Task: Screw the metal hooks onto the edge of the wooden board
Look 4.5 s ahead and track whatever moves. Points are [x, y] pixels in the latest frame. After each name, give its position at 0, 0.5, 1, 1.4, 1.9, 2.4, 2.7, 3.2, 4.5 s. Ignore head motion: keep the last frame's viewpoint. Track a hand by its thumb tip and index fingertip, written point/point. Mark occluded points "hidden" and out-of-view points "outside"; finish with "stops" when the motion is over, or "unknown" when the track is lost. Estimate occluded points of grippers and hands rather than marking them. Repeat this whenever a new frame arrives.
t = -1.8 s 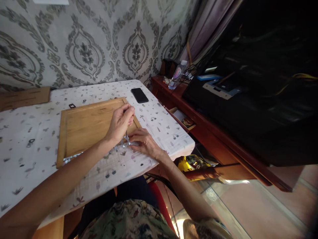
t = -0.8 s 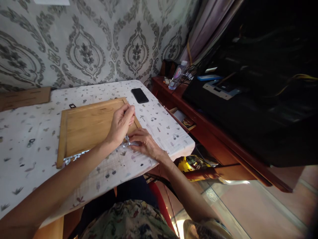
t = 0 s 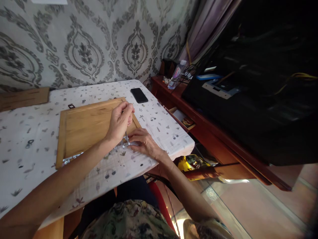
left hand: [136, 102]/[132, 114] [136, 104]/[130, 115] [134, 103]/[128, 114] [135, 104]/[132, 116] [133, 105]/[131, 114] [133, 105]/[131, 114] [132, 106]/[131, 113] [136, 105]/[133, 115] [134, 108]/[136, 115]

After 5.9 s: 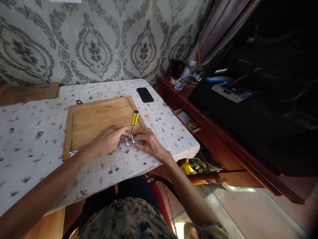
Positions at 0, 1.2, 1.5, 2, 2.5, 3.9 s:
yellow and black screwdriver: [134, 123] [134, 122] [132, 121] [126, 121] [129, 123] [130, 121]
left hand: [118, 136]/[130, 132] [118, 137]/[131, 133] [119, 137]/[128, 138] stops
right hand: [131, 145]/[130, 142] [133, 119]/[131, 112] [125, 117]/[126, 119] [126, 107]/[122, 114] [126, 101]/[130, 120] [127, 100]/[124, 113]

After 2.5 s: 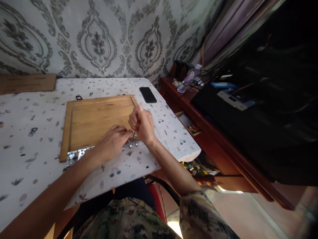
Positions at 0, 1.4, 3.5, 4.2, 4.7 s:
right hand: [136, 102]/[137, 122] [136, 101]/[130, 114] [139, 105]/[134, 116] [140, 96]/[135, 106] [138, 100]/[140, 121]

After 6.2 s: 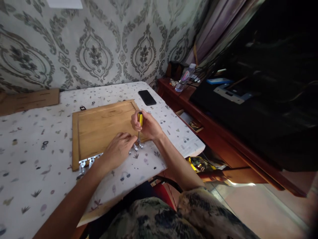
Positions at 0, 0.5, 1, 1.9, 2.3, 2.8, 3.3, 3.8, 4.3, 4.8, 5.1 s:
yellow and black screwdriver: [140, 125] [145, 126] [144, 126] [139, 126] [140, 125] [144, 130] [145, 129] [141, 130] [141, 132] [141, 129] [139, 128]
right hand: [141, 108]/[136, 121] [148, 111]/[143, 119] [139, 109]/[137, 122] [139, 108]/[137, 120] [140, 107]/[141, 122] [145, 112]/[147, 124] [149, 111]/[150, 123] [145, 114]/[143, 125] [144, 114]/[146, 126] [141, 112]/[140, 116] [134, 113]/[132, 119]

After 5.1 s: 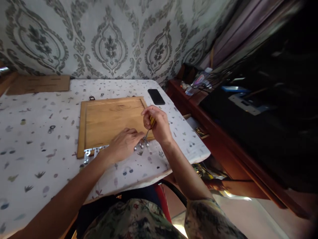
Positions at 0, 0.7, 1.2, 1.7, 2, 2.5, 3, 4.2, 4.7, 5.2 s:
yellow and black screwdriver: [151, 125] [154, 126] [156, 128] [154, 128] [154, 128] [154, 128] [156, 127] [153, 127] [152, 129] [156, 127]
right hand: [148, 108]/[145, 115] [150, 112]/[147, 115] [158, 106]/[153, 116] [156, 107]/[151, 119] [153, 114]/[149, 122] [154, 108]/[150, 120] [165, 102]/[159, 111] [158, 103]/[150, 118] [155, 108]/[150, 126] [164, 99]/[158, 124]

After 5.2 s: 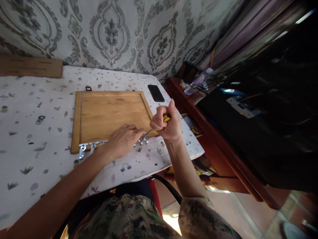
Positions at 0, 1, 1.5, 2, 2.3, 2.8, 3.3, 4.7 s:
right hand: [172, 94]/[161, 120] [169, 98]/[157, 116] [167, 105]/[160, 116] [162, 108]/[166, 123] [163, 105]/[164, 127] [173, 96]/[165, 116] [165, 111]/[156, 117] [167, 106]/[151, 118]

